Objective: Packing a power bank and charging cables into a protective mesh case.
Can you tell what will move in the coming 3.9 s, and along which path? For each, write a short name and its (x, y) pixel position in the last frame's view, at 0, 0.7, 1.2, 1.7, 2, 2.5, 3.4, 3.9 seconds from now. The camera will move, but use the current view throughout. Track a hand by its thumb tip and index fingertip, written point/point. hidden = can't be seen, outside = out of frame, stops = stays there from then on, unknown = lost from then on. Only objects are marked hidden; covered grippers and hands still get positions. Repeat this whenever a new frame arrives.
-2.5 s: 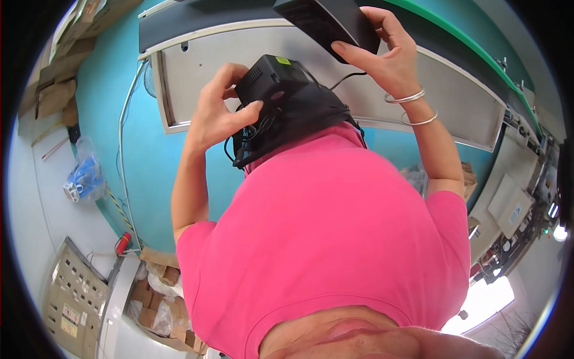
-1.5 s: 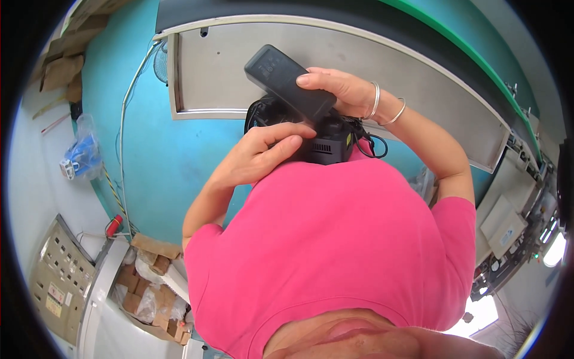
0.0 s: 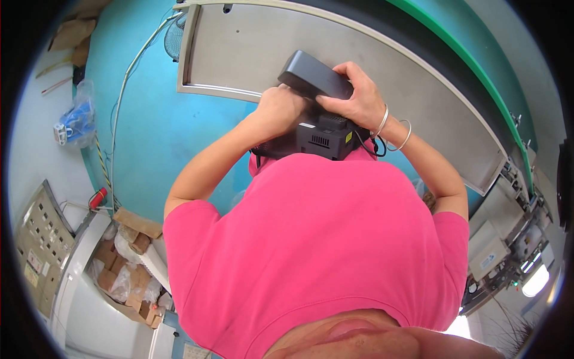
dark grey power bank: hidden (315, 94) (315, 92) (318, 91) (317, 91) (317, 91) (336, 84) (335, 86)
left hand: (308, 117)/(309, 104) (311, 134)/(322, 133) (307, 120)/(300, 117) (287, 107)/(285, 93) (279, 111)/(278, 97) (278, 113)/(286, 103) (331, 117)/(337, 105) (266, 81)/(275, 64)

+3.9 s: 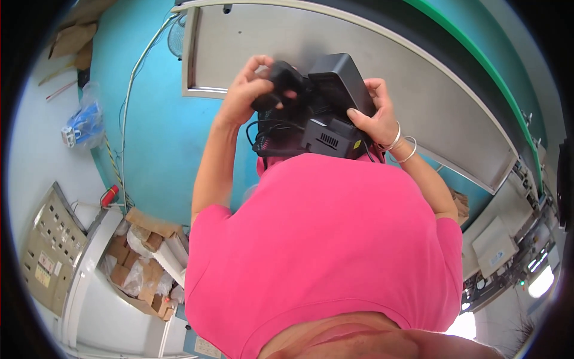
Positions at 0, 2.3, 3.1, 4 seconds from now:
small black corded adapter: (285, 77) hidden (228, 76) (251, 102)
small black corded adapter: (265, 101) (243, 98) (210, 104) (216, 124)
left hand: (270, 84)/(278, 66) (311, 116)/(287, 103) (219, 67)/(244, 51) (244, 114)/(270, 100)
right hand: (346, 113)/(359, 86) (345, 113)/(354, 84) (346, 112)/(355, 83) (345, 105)/(345, 78)

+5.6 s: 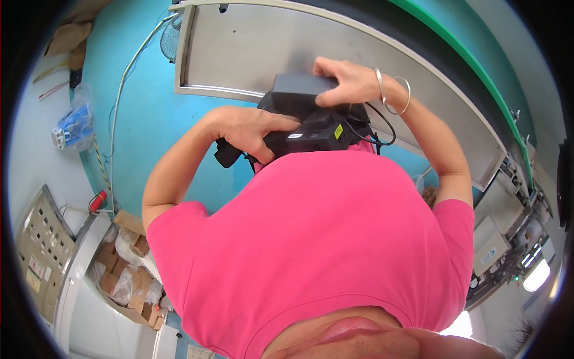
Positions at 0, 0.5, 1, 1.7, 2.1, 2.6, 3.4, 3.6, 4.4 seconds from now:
dark grey power bank: (303, 92) (305, 89) (322, 96) (312, 103) hidden hidden hidden hidden hidden
black vented device with yellow sticker: (316, 135) (318, 135) (318, 138) (315, 133) (311, 124) (311, 124) (315, 119) stops
small black corded adapter: hidden hidden hidden hidden hidden hidden (264, 126) (254, 126) (249, 121)
small black corded adapter: (228, 154) (228, 148) (230, 154) (238, 142) (241, 122) (237, 138) (225, 143) (221, 140) (220, 137)
left hand: (269, 160)/(293, 132) (269, 159)/(300, 133) (272, 160)/(292, 128) (284, 129)/(286, 116) (286, 124)/(294, 101) (285, 128)/(288, 119) (269, 134)/(274, 125) (262, 130)/(269, 121) (252, 130)/(262, 122)
right hand: (323, 100)/(321, 80) (317, 80)/(304, 97) (338, 111)/(336, 84) (351, 114)/(338, 98) (344, 107)/(337, 93) (339, 99)/(338, 94) (339, 103)/(338, 97) (344, 106)/(340, 96) (336, 98)/(329, 88)

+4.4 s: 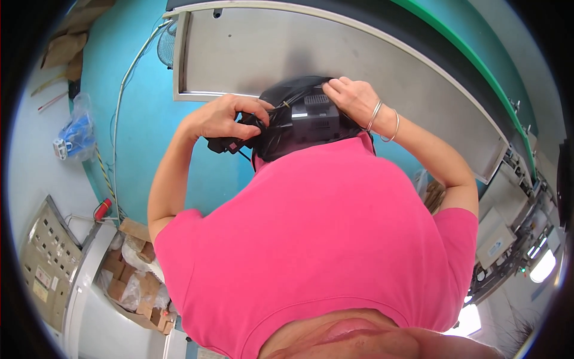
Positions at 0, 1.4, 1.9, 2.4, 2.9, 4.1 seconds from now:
black vented device with yellow sticker: (316, 114) (317, 104) (318, 105) (313, 100) (309, 107) (336, 116)
small black corded adapter: (251, 126) (241, 116) (239, 108) (253, 75) (266, 79) (258, 131)
small black corded adapter: (223, 143) (218, 133) (221, 125) (235, 88) (247, 92) (226, 128)
tied black cable bundle: (289, 101) (281, 94) (288, 86) (298, 74) (306, 79) (298, 99)
left hand: (254, 134)/(264, 126) (241, 118)/(250, 111) (243, 107)/(252, 99) (265, 61)/(289, 59) (280, 70)/(310, 70) (272, 112)/(283, 105)
right hand: (336, 97)/(329, 88) (345, 104)/(342, 99) (342, 110)/(337, 101) (340, 106)/(334, 90) (332, 110)/(324, 97) (348, 129)/(346, 105)

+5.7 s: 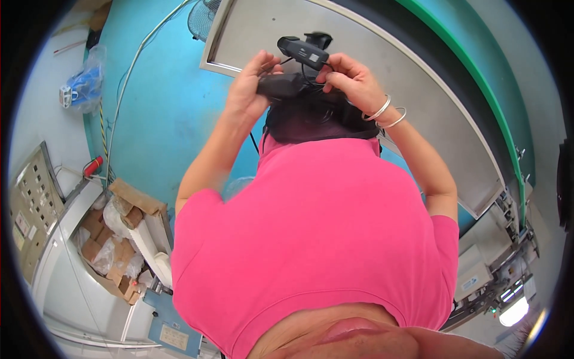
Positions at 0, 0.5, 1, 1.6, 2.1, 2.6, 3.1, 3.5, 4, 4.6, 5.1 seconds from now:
small black corded adapter: (303, 52) (305, 58) (322, 55) (285, 75) (287, 73) (306, 95) hidden hidden hidden hidden hidden
small black corded adapter: (280, 86) (297, 89) (316, 91) hidden hidden hidden hidden hidden hidden hidden hidden
left hand: (261, 52)/(268, 57) (269, 58)/(276, 55) (290, 118)/(284, 113) (273, 99)/(268, 99) (282, 100)/(278, 92) (275, 102)/(269, 93) (275, 112)/(268, 99) (266, 107)/(264, 101) (265, 104)/(264, 97) stops
right hand: (327, 75)/(319, 67) (306, 103)/(319, 84) (329, 100)/(328, 78) (302, 110)/(296, 91) (302, 90)/(311, 85) (324, 102)/(330, 107) (301, 98)/(310, 90) (304, 102)/(298, 91) (288, 105)/(276, 93) (282, 107)/(279, 102) (344, 65)/(346, 55)

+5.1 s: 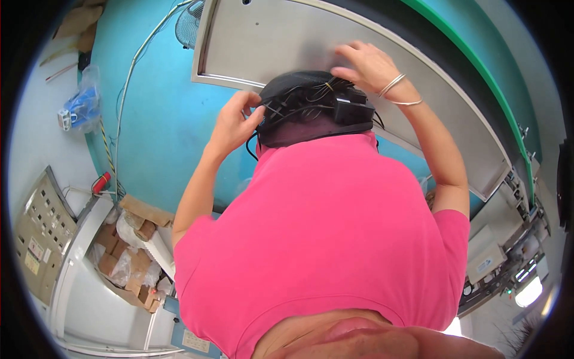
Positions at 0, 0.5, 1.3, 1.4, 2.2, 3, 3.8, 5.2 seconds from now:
black vented device with yellow sticker: (353, 110) (353, 110) (359, 111) (358, 112) (350, 117) (343, 122) (338, 115) hidden
tied black cable bundle: (327, 86) (315, 86) (337, 85) (338, 85) (363, 97) hidden hidden hidden
left hand: (262, 108)/(257, 101) (261, 103)/(263, 92) (313, 75)/(314, 68) (313, 78)/(316, 71) (344, 108)/(352, 88) (330, 123)/(347, 104) (300, 86)/(305, 74) (281, 105)/(277, 98)
right hand: (333, 62)/(334, 51) (327, 84)/(330, 78) (359, 122)/(362, 94) (358, 123)/(360, 96) (358, 113)/(355, 103) (354, 96)/(353, 91) (358, 88)/(357, 82) (341, 82)/(335, 81)

